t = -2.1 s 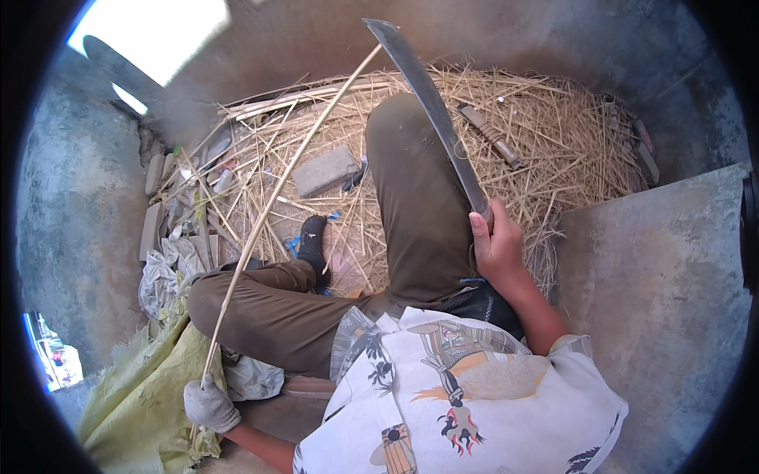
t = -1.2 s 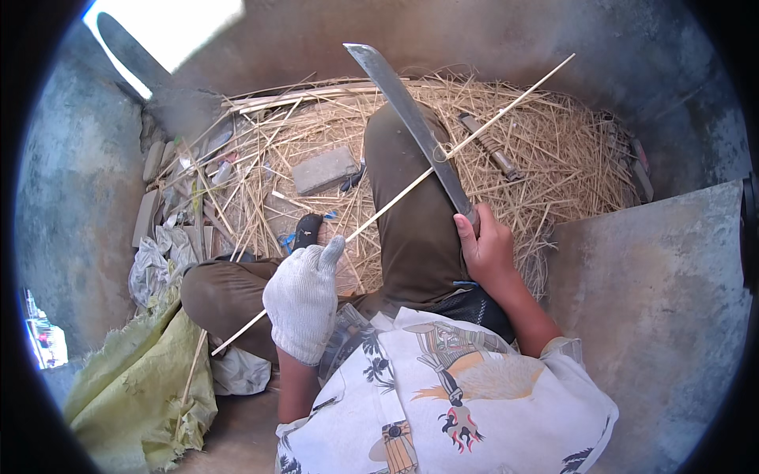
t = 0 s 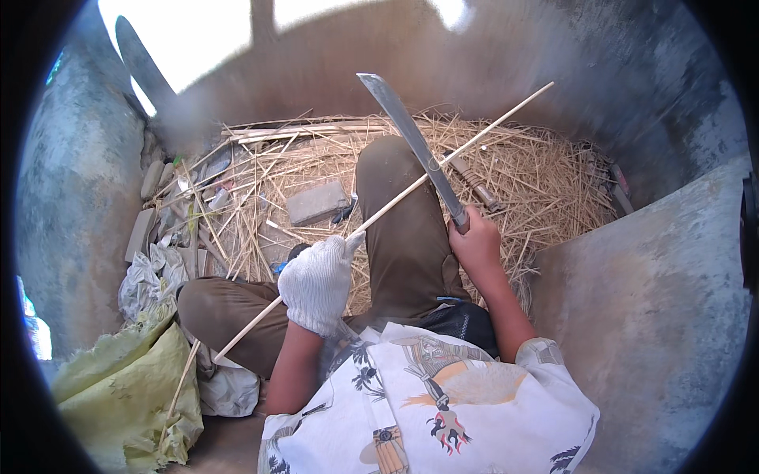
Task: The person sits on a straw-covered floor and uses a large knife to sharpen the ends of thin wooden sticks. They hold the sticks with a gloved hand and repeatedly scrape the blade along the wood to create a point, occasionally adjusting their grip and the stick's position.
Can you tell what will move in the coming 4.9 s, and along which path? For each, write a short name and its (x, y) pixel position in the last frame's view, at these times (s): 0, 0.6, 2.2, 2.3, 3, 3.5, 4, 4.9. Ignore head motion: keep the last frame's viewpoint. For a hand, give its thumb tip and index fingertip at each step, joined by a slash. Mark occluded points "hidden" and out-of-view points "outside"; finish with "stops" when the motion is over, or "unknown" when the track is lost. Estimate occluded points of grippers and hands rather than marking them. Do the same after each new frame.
large steel machete: (425, 156) (430, 149) (433, 153) (433, 155) (424, 145) (424, 147) (422, 150) (416, 144)
left hand: (355, 239)/(337, 260) (355, 241)/(340, 259) (354, 243)/(345, 255) (354, 243)/(345, 255) (354, 234)/(347, 249) (348, 233)/(342, 236) stops
right hand: (452, 219)/(465, 221) (464, 209)/(472, 211) (468, 208)/(475, 211) (469, 206)/(476, 210) (457, 206)/(464, 211) (455, 212)/(463, 216) (458, 205)/(466, 209) (452, 195)/(459, 200)

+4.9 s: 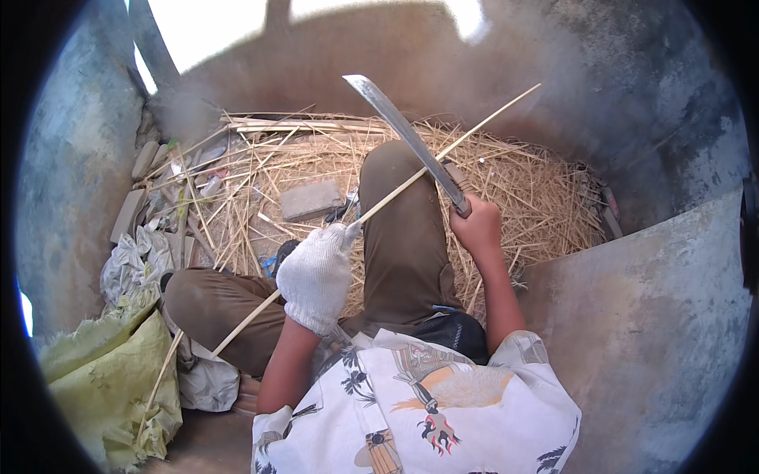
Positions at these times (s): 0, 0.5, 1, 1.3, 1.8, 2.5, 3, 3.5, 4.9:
large steel machete: (421, 149) (418, 146) (450, 125) (473, 132) (454, 151) (524, 161) (505, 177) (514, 178) (533, 182)
long thin wooden stick: (379, 206) (378, 206) (378, 205) (377, 205) (362, 212) (343, 226) (361, 232) (384, 219) (391, 162)
left hand: (347, 234)/(345, 233) (345, 234)/(345, 232) (346, 233)/(343, 235) (345, 235)/(340, 235) (313, 250)/(311, 248) (243, 300)/(242, 295) (269, 295)/(276, 278) (323, 255)/(330, 238) (372, 185)/(365, 184)
right hand: (452, 203)/(458, 209) (457, 196)/(463, 200) (466, 189)/(471, 195) (478, 187)/(483, 195) (482, 202)/(487, 209) (511, 201)/(513, 210) (490, 223)/(492, 234) (487, 224)/(487, 233) (490, 228)/(489, 239)

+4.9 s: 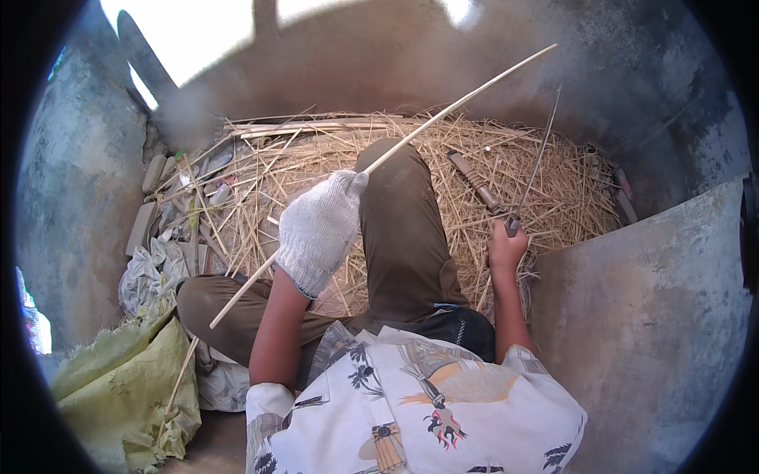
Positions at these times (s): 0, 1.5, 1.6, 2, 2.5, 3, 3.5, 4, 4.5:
large steel machete: (535, 168) (428, 129) (407, 150) (400, 147) (410, 147) (447, 115) (403, 153) (432, 123) (413, 140)
long thin wooden stick: (379, 161) (405, 179) (406, 177) (400, 176) (398, 178) (393, 181) (391, 183) (388, 190) (391, 190)
left hand: (361, 187)/(356, 186) (380, 211)/(365, 220) (379, 212)/(364, 220) (376, 210)/(365, 216) (377, 208)/(365, 215) (377, 207)/(366, 215) (377, 209)/(366, 214) (372, 215)/(375, 208) (372, 216)/(374, 210)
right hand: (494, 218)/(493, 229) (455, 195)/(462, 197) (452, 201)/(461, 202) (444, 198)/(453, 200) (459, 194)/(467, 197) stops

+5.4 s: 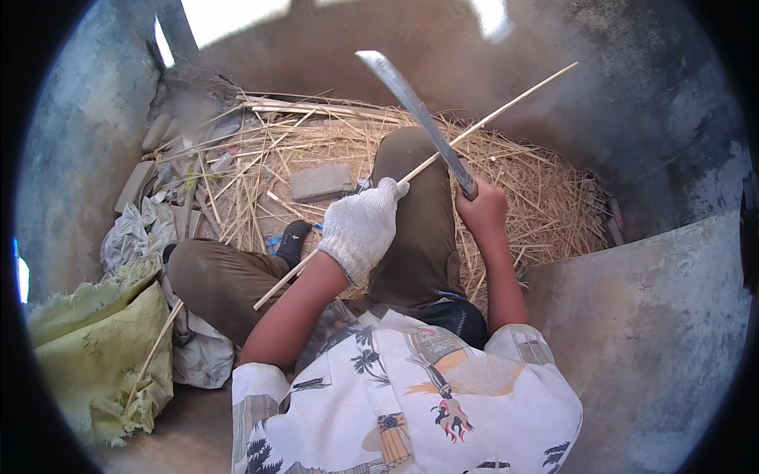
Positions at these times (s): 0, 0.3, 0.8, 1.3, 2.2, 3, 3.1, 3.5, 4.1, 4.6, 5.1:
large steel machete: (429, 126) (422, 127) (448, 112) (417, 134) (419, 124) (463, 100) (461, 103) (445, 119) (488, 106) (489, 101) (456, 116)
long thin wooden stick: (415, 172) (415, 168) (411, 165) (414, 167) (417, 162) (419, 162) (421, 163) (420, 166) (425, 167) stops
left hand: (397, 196)/(387, 198) (395, 192)/(385, 196) (396, 189)/(381, 199) (385, 201)/(396, 179) (402, 177)/(381, 209) (409, 179)/(384, 211) (408, 179)/(384, 213) (408, 181)/(385, 214) (414, 184)/(386, 216) (403, 185)/(379, 216) (405, 203)/(401, 206)
right hand: (461, 185)/(469, 189) (456, 185)/(465, 190) (464, 177)/(471, 175) (463, 177)/(471, 177) (463, 171)/(472, 174) (477, 160)/(485, 166) (475, 163)/(484, 168) (482, 161)/(488, 167) (474, 162)/(477, 175) (482, 156)/(488, 169) (466, 179)/(473, 186)

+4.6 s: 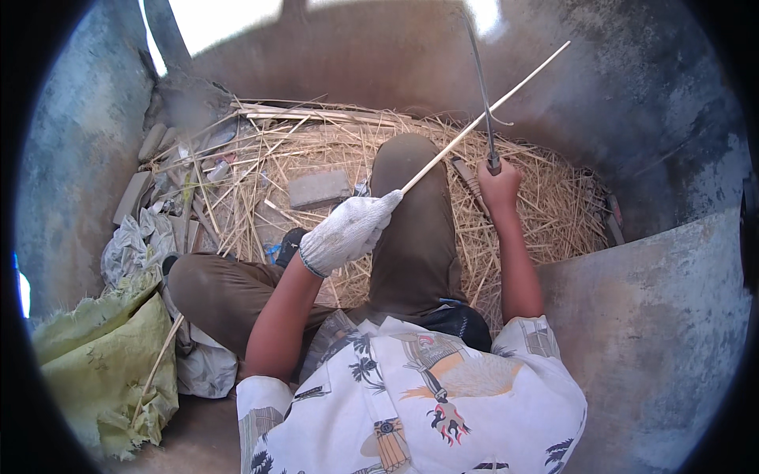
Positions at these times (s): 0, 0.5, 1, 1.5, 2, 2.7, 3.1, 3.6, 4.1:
large steel machete: (486, 104) (452, 121) (492, 94) (494, 105) (456, 129) (551, 102) (533, 157) (422, 183) (461, 132)
long thin wooden stick: (425, 171) (425, 174) (428, 164) (447, 156) (440, 165) (410, 214) (413, 218) (415, 210) (404, 215)
left hand: (401, 195)/(377, 227) (403, 212)/(399, 214) (406, 187)/(389, 219) (410, 192)/(381, 234) (376, 242)/(364, 264) (329, 349)/(333, 313) (333, 340)/(335, 314) (346, 321)/(346, 308) (341, 330)/(342, 312)
right hand: (480, 160)/(487, 173) (465, 184)/(472, 191) (494, 152)/(497, 159) (506, 160)/(512, 166) (509, 171)/(519, 174) (544, 147)/(546, 152) (514, 200)/(516, 211) (467, 223)/(475, 225) (481, 193)/(486, 198)

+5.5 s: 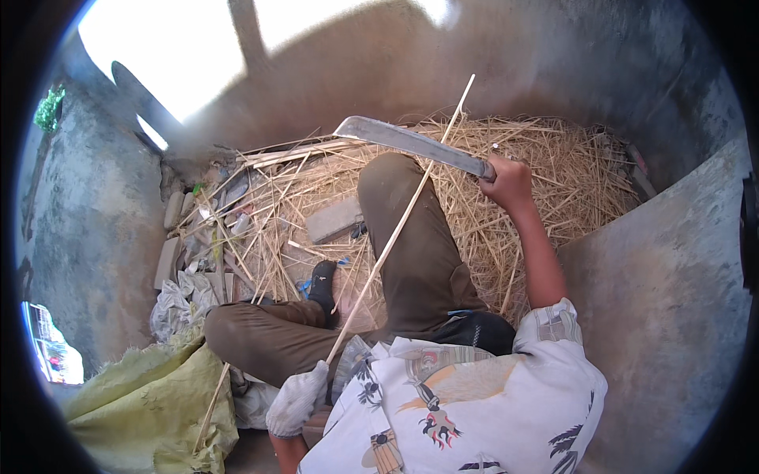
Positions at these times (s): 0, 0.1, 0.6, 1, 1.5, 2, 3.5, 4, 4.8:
large steel machete: (432, 148) (491, 94) (494, 135) (400, 176) (401, 180) (436, 121) (463, 136) (430, 145) (394, 198)
long thin wooden stick: (384, 255) (389, 257) (381, 236) (373, 231) (366, 243) (362, 254) (359, 264) (358, 258) (371, 241)
left hand: (326, 373)/(327, 383) (323, 372)/(319, 400) (324, 371)/(326, 367) (319, 363)/(327, 368) (313, 358)/(310, 362) (307, 364)/(302, 377) (289, 368)/(283, 375) (297, 358)/(290, 358) (329, 321)/(321, 316)
right hand: (482, 171)/(489, 169) (503, 146)/(507, 152) (486, 185)/(492, 197) (458, 199)/(468, 202) (465, 200)/(474, 201) (470, 176)/(478, 182) (479, 189)/(486, 195) (467, 197)/(476, 202) (462, 220)/(472, 222)

